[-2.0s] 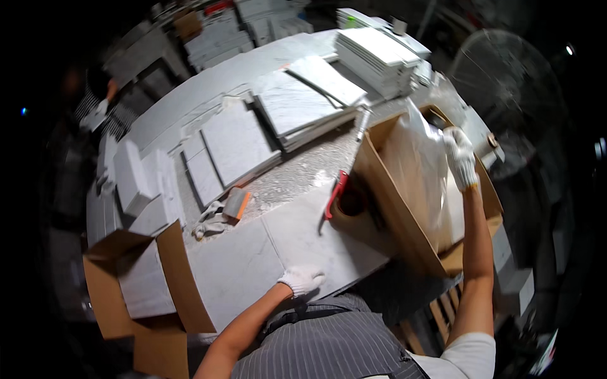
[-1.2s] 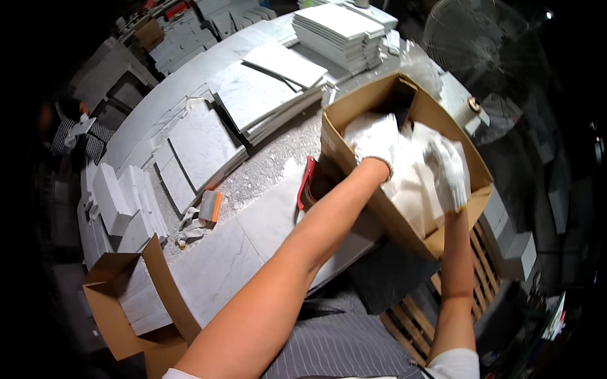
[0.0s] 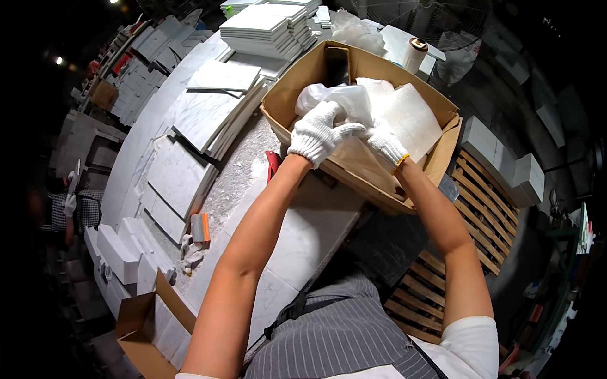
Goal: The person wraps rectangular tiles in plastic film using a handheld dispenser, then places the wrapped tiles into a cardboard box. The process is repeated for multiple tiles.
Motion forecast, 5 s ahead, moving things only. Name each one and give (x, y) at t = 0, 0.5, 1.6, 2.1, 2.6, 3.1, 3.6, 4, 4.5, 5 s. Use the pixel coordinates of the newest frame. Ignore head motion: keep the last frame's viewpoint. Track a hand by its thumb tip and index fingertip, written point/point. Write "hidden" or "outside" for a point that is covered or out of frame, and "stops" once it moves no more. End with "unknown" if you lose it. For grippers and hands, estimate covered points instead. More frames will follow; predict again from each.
clear plastic film sheet: hidden hidden hidden hidden hidden hidden (257, 109) (246, 196) (233, 256) (238, 287)
clear plastic film sheet: hidden hidden hidden hidden hidden hidden (266, 117) (258, 196) (237, 260) (241, 286)
bundle of plastic film sheets: (341, 123) (339, 121) (340, 124) (340, 122) (335, 125) (343, 118) (336, 116) (326, 123) stops
left hand: (357, 128)/(338, 119) (345, 119)/(344, 118) (335, 115)/(336, 116) (329, 108)/(331, 109) (268, 49)/(268, 49) (351, 128)/(313, 80) (191, 49)/(193, 46) (163, 127)/(168, 126) (170, 187)/(174, 184) (194, 238)/(196, 231)
right hand: (351, 126)/(347, 122) (348, 125)/(343, 127) (357, 117)/(347, 112) (356, 116)/(352, 115) (363, 157)/(361, 150) (355, 147)/(357, 145) (357, 156)/(360, 148) (363, 131)/(370, 115) (245, 284)/(251, 192) (260, 244)/(257, 237)

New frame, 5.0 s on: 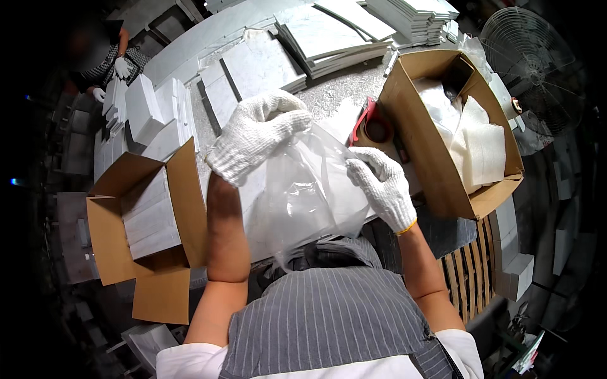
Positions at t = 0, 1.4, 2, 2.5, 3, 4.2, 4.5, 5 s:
clear plastic film sheet: (303, 194) (282, 181) (281, 184) (278, 182) (277, 181) (295, 190) (304, 192) (291, 176)
clear plastic film sheet: (308, 194) (316, 198) (317, 194) (299, 175) (293, 175) (322, 197) (320, 194) (363, 186)
left hand: (307, 114)/(307, 111) (312, 174)/(310, 168) (305, 168)/(300, 160) (342, 215)/(328, 183) (349, 217)/(348, 208) (323, 168)/(322, 155) (301, 161)/(307, 159) (216, 163)/(222, 165)
right hand: (351, 165)/(347, 158) (333, 184)/(324, 184) (340, 174)/(332, 174) (357, 151)/(340, 160) (344, 154)/(327, 164) (342, 171)/(335, 161) (349, 165)/(338, 159) (444, 168)/(432, 167)

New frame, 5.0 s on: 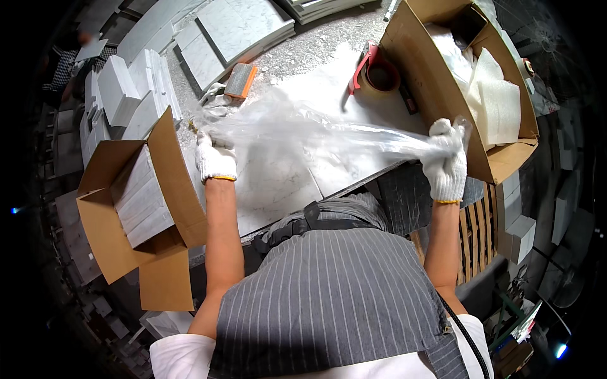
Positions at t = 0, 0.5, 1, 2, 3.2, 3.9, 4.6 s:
clear plastic film sheet: (285, 133) (300, 153) (306, 148) (194, 136) (250, 118) (288, 146) (277, 178)
clear plastic film sheet: (370, 140) (314, 148) (320, 148) (341, 169) (430, 27) (455, 59) (463, 61)
left hand: (200, 128)/(207, 129) (268, 124)/(272, 118) (299, 174)/(297, 144) (60, 117)/(65, 110) (276, 116)/(277, 115) (317, 161)/(312, 150) (345, 170)/(344, 164)
right hand: (460, 123)/(448, 121) (338, 163)/(354, 124) (322, 182)/(338, 134) (372, 165)/(363, 152) (423, 49)/(416, 41) (466, 33)/(464, 23) (346, 144)/(350, 90)

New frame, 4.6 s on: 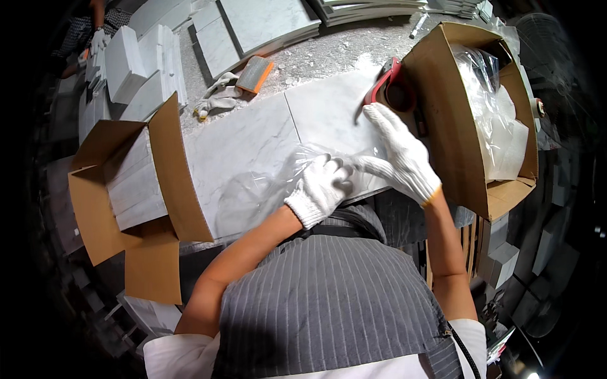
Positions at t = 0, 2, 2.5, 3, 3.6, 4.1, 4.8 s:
clear plastic film sheet: (280, 185) (318, 163) (315, 160) (271, 168) (308, 153) (310, 142) (310, 148)
left hand: (348, 185)/(348, 180) (269, 102)/(267, 100) (261, 113)/(257, 108) (255, 62)/(261, 58) (290, 139)/(278, 119) (251, 156)/(246, 159) (274, 222)/(258, 214)
right hand: (356, 164)/(369, 109) (376, 172)/(387, 151) (384, 167)/(388, 164) (332, 191)/(328, 196) (361, 195)/(363, 203) (366, 189)/(368, 189) (375, 189)/(386, 180)

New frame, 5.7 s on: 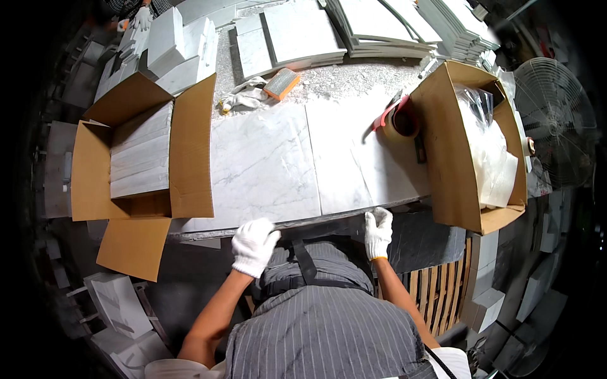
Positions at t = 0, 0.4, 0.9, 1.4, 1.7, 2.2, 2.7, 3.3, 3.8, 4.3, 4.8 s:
pair of rectangular white marble tiles: (408, 19) (408, 19) (408, 19) (408, 19) (408, 19) (408, 19) (402, 22) (404, 19) (403, 22) (397, 23) (371, 27)
left hand: (281, 237)/(275, 227) (303, 223)/(306, 204) (308, 195)/(305, 175) (305, 144)/(299, 126) (347, 81)/(348, 59) (414, 33)/(413, 29) (424, 26)/(416, 23) (428, 22)/(418, 17) (419, 26)/(415, 18) (427, 25)/(415, 24) (395, 25)/outside
right hand: (368, 213)/(377, 210) (362, 208)/(372, 192) (339, 146)/(342, 129) (342, 146)/(342, 132) (341, 147)/(344, 132) (339, 147)/(341, 133) (346, 153)/(337, 136) (348, 156)/(338, 141) (342, 154)/(336, 137) (343, 157)/(337, 140) (339, 149)/(340, 134)

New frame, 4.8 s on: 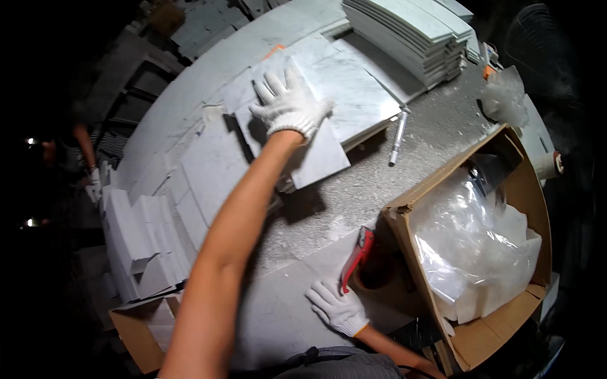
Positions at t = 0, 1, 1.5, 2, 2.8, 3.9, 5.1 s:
clear plastic film sheet: (294, 303) (294, 303) (294, 303) (294, 303) (294, 303) (295, 307) (303, 336)
pair of rectangular white marble tiles: (299, 123) (296, 119) (259, 279) (295, 342) (301, 334) stops
left hand: (328, 104)/(285, 73) (322, 107)/(271, 86) (284, 297)/(238, 253) (317, 348)/(316, 321) (322, 340)/(323, 315) (330, 339)/(325, 310) (267, 347)/(258, 341)
right hand: (317, 307)/(312, 293) (317, 305)/(313, 291) (318, 301)/(314, 287) (329, 288)/(318, 278) (330, 285)/(319, 276) (316, 292)/(308, 274) (372, 336)/(364, 336)

